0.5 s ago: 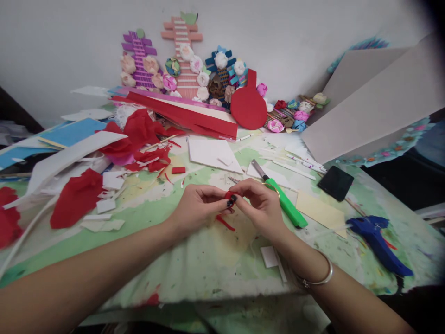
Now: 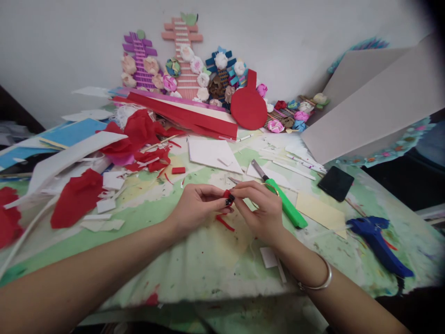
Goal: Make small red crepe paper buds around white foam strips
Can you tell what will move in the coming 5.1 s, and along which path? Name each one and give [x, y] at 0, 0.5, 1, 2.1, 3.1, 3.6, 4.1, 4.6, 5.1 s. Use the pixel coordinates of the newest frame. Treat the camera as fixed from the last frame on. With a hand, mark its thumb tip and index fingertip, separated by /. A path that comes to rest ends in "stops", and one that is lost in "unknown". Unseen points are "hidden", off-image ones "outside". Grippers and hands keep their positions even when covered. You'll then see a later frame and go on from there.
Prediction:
small red paper-wrapped foam piece: [227, 195] [228, 193] [231, 192] [224, 190] [180, 166] [178, 168] [191, 167] [222, 199] [192, 164]
small red paper-wrapped foam piece: [179, 170] [179, 170] [179, 170] [179, 170] [178, 170] [178, 171] [193, 168] [228, 203] [195, 166]
left hand: [233, 201]/[232, 197] [234, 200]/[233, 193] [230, 195]/[231, 191] [222, 197]/[228, 186] [176, 167]/[179, 164] [178, 172]/[181, 168] [193, 170]/[194, 166] [223, 203]/[230, 196] [194, 167]/[192, 160]
right hand: [237, 196]/[230, 199] [237, 191]/[238, 186] [237, 198]/[233, 189] [232, 199]/[229, 190] [258, 176]/[258, 187] [260, 178]/[253, 179] [276, 169]/[275, 165] [238, 204]/[226, 189] [318, 161]/[308, 164]

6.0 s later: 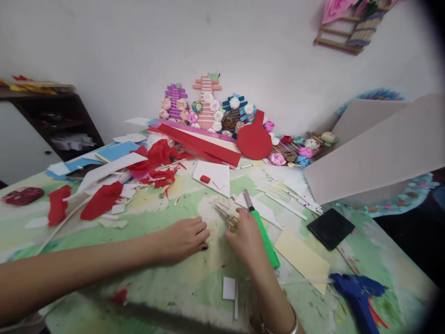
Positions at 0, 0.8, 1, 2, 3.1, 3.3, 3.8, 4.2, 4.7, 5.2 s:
red crepe paper sheet: [102, 200] [102, 200] [102, 200] hidden hidden [165, 190] [210, 207] [212, 208] [233, 203] [230, 204]
gold-handled scissors: [229, 219] [254, 201] [261, 202] [249, 204] [242, 211] [243, 212] [262, 228] stops
left hand: [206, 247]/[202, 245] [227, 210]/[229, 206] [203, 202]/[206, 204] [121, 196]/[130, 195] unknown
right hand: [235, 228]/[235, 213] [252, 207]/[256, 201] [256, 206]/[261, 202] [244, 208]/[249, 203] [245, 221]/[246, 216] [247, 216]/[247, 214] [216, 202]/[218, 200] [219, 201]/[221, 202] [240, 196]/[239, 196] [240, 196]/[237, 197]

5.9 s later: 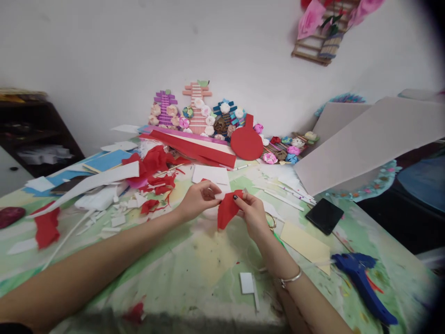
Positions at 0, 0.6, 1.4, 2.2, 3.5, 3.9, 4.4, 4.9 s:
red crepe paper sheet: [229, 209] [225, 216] [221, 218] [217, 220] [215, 219] [217, 215] stops
left hand: [223, 199]/[219, 195] [220, 208]/[220, 202] [216, 205]/[216, 203] [214, 205]/[213, 203] [213, 200]/[209, 198] [213, 200]/[209, 199] [218, 211]/[217, 196] [218, 213]/[221, 204]
right hand: [234, 196]/[234, 198] [230, 201]/[238, 207] [229, 203]/[236, 206] [228, 207]/[234, 207] [220, 214]/[215, 201] [224, 212]/[222, 203] stops

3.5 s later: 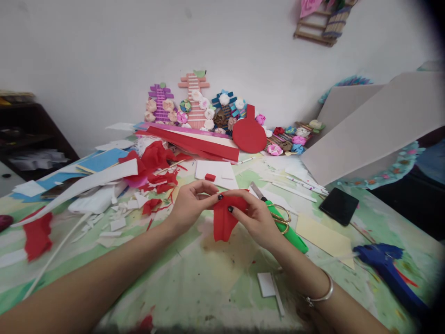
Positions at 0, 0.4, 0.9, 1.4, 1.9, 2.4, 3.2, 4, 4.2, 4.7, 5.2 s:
red crepe paper sheet: [226, 216] [228, 211] [230, 214] [231, 210] [232, 203] [231, 211] stops
small white foam strip: hidden hidden hidden hidden hidden hidden hidden [236, 203] [228, 212] [228, 213] [230, 221]
left hand: [223, 195]/[217, 193] [223, 195]/[217, 194] [229, 206]/[227, 190] [230, 209]/[231, 199] [223, 204]/[232, 199] [229, 206]/[231, 208] [227, 203]/[230, 211] [228, 201]/[230, 216] [227, 200]/[228, 217] [232, 213]/[229, 209] [230, 220]/[233, 213]
right hand: [232, 210]/[225, 196] [235, 208]/[232, 197] [237, 207]/[233, 197] [235, 208]/[231, 197] [237, 209]/[230, 200] [239, 204]/[237, 212] [238, 201]/[233, 207] [234, 209]/[232, 199] [234, 208]/[230, 202] [231, 212]/[230, 201] [235, 203]/[235, 203]

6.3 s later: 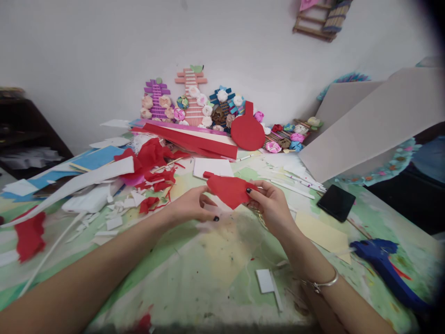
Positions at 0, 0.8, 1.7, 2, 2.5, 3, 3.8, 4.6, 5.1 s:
red crepe paper sheet: [228, 190] [224, 186] [224, 177] [224, 178] [227, 182] [223, 185] [223, 184] [227, 183] [228, 185]
small white foam strip: [220, 211] [233, 206] [229, 199] [229, 198] hidden hidden hidden hidden [227, 198]
left hand: [220, 218]/[220, 195] [224, 203]/[227, 198] [219, 198]/[218, 196] [221, 200]/[218, 198] [223, 203]/[214, 198] [230, 204]/[212, 167] [226, 204]/[217, 205] [221, 194]/[204, 188] [221, 199]/[213, 180]
right hand: [247, 190]/[249, 186] [239, 196]/[235, 194] [239, 199]/[241, 195] [239, 198]/[244, 196] [239, 199]/[246, 201] [233, 203]/[242, 205] [234, 202]/[244, 205] [239, 199]/[251, 196] [240, 196]/[251, 195]

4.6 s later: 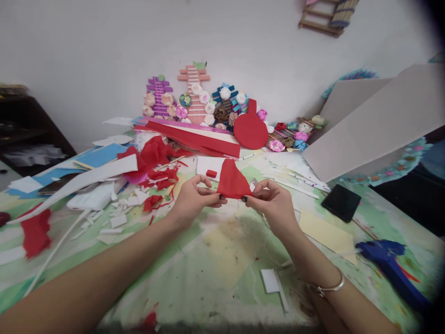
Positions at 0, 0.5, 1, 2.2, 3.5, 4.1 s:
left hand: [226, 193]/[209, 187] [226, 198]/[218, 179] [229, 200]/[218, 178] [231, 205]/[223, 182] [232, 205]/[225, 185] [229, 205]/[222, 182]
right hand: [244, 198]/[256, 195] [246, 195]/[256, 194] [238, 201]/[249, 198] [231, 207]/[230, 202] stops

